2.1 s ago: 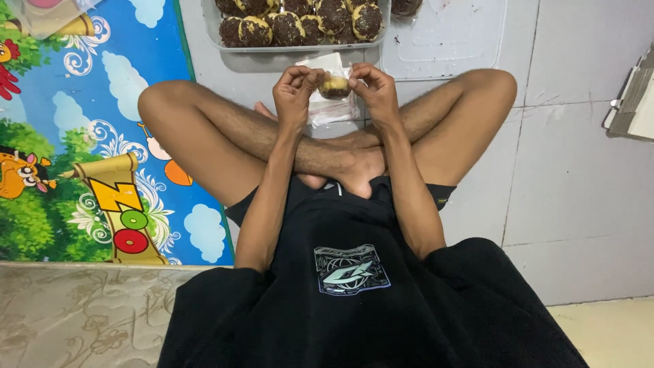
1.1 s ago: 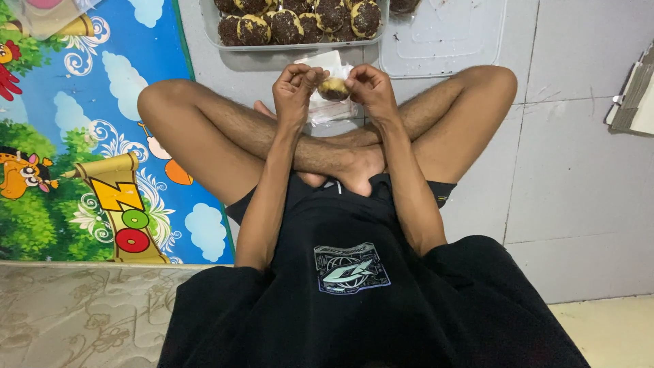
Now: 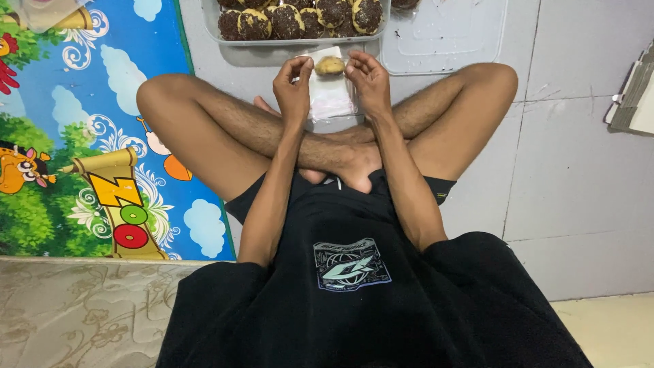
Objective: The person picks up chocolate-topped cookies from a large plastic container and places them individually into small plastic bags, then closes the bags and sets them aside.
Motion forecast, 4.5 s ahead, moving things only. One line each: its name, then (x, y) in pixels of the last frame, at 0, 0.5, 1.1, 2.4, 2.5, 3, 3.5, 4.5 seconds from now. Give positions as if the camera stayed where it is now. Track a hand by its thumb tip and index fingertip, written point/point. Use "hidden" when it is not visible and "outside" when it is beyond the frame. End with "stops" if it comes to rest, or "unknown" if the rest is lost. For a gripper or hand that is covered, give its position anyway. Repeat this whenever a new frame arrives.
chocolate-topped cookie in clear bag: (329, 66) (326, 69) (326, 65) (332, 69) (334, 74) (334, 79) stops
left hand: (309, 61)/(310, 60) (307, 60)/(308, 60) (308, 56)/(309, 55) (308, 70)/(312, 72) (310, 75)/(314, 77) (314, 80)/(316, 86) (310, 82)/(312, 90) (319, 81)/(313, 72)
right hand: (345, 68)/(350, 52) (340, 81)/(339, 63) (340, 70)/(352, 67) (351, 69)/(351, 71) (352, 69)/(353, 74) (354, 77)/(353, 86) (347, 80)/(352, 89) (354, 84)/(353, 62)

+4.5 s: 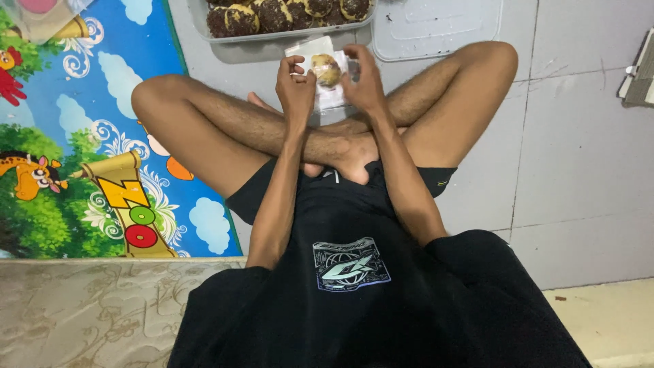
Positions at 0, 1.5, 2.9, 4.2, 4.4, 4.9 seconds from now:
chocolate-topped cookie in clear bag: (325, 71) outside stops
left hand: (309, 71)/(303, 62) (282, 66)/(279, 55) (321, 100)/(321, 99) (313, 75)/(314, 75) stops
right hand: (345, 72)/(343, 49) outside (326, 115)/(326, 100) (318, 104)/(320, 86) (325, 99)/(322, 92) (324, 91)/(331, 91)

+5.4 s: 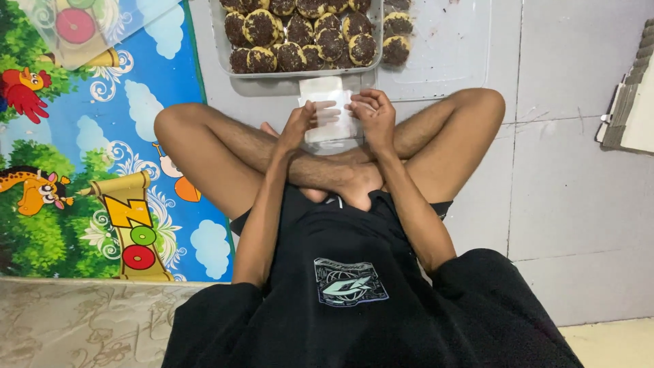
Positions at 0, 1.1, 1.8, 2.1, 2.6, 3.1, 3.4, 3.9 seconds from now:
left hand: (308, 99)/(335, 103) (327, 104)/(332, 96) (302, 93)/(335, 92) (325, 118)/(317, 70) (329, 97)/(309, 74) (304, 89)/(313, 84) (313, 89)/(319, 82) (318, 86)/(330, 84)
right hand: (353, 103)/(362, 91) (345, 112)/(337, 108) (349, 122)/(324, 120) (377, 98)/(329, 97) (373, 96)/(330, 100) (316, 141)/(316, 110) (314, 140)/(319, 101) (312, 137)/(313, 104)

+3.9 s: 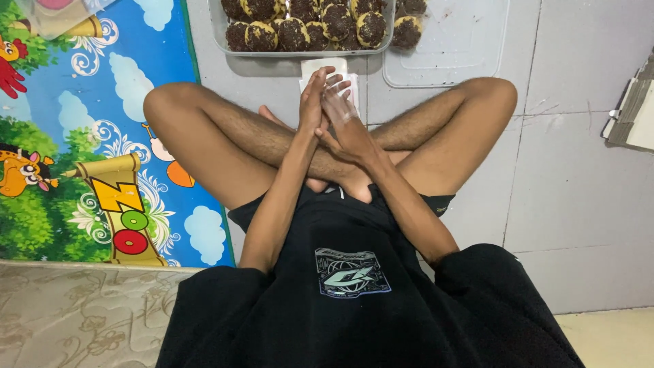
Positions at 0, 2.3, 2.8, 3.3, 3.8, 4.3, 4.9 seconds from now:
small clear plastic bag: (338, 102) (296, 98) (297, 97) (282, 80) (284, 45) (293, 51) (294, 49)
chocolate-topped cookie: hidden hidden hidden hidden (364, 53) (339, 72) (334, 67)
left hand: (322, 72)/(334, 69) (274, 78)/(285, 74) (273, 78)/(284, 72) (258, 66)/(270, 59) (243, 34)/(265, 22) (247, 36)/(262, 8) (265, 45)/(267, 19)

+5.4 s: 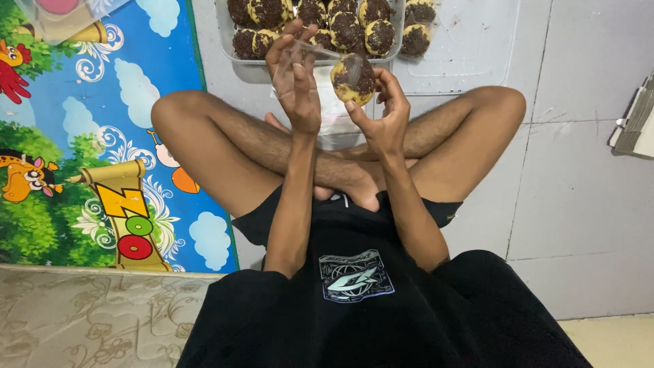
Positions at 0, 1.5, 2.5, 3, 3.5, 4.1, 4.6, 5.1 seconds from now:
chocolate-topped cookie: (354, 80) (356, 71) (337, 90) (347, 95) (349, 102) (355, 86) stops
left hand: (297, 68)/(292, 41) (321, 65)/(285, 30) (286, 60)/(284, 16) (268, 50)/(282, 22) (263, 49)/(280, 26) (278, 63)/(278, 23) (277, 56)/(272, 24) (273, 55)/(261, 37)
right hand: (350, 100)/(367, 73) (345, 92)/(377, 67) (337, 117)/(359, 69) (348, 121)/(367, 75) (353, 128)/(368, 79) (348, 111)/(379, 73) stops

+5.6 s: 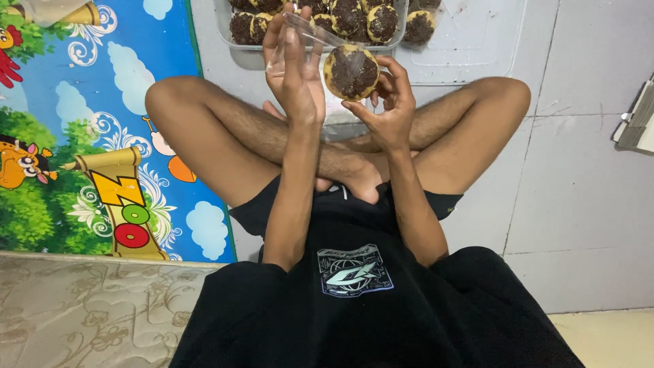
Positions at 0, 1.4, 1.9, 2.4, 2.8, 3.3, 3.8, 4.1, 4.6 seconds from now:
small clear plastic bag: (317, 48) (329, 53) (325, 54) (327, 55) (325, 49) (327, 50) (349, 61) (353, 84) (341, 64)
chocolate-topped cookie: (350, 72) (340, 69) (334, 61) (323, 53) (321, 48) (320, 48) (346, 72) (353, 94) (340, 71)
left hand: (292, 40)/(281, 19) (296, 48)/(284, 9) (305, 45)/(284, 13) (320, 47)/(282, 11) (330, 54)/(288, 10) (314, 61)/(278, 17) (301, 59)/(333, 32) (333, 79)/(358, 65) (320, 67)/(339, 55)
right hand: (344, 99)/(375, 61) (334, 93)/(367, 56) (341, 95)/(360, 74) (345, 90)/(352, 63) (347, 89)/(348, 60) (342, 87)/(344, 83) (382, 61)/(382, 65) (370, 52)/(374, 58) (382, 62)/(380, 48)

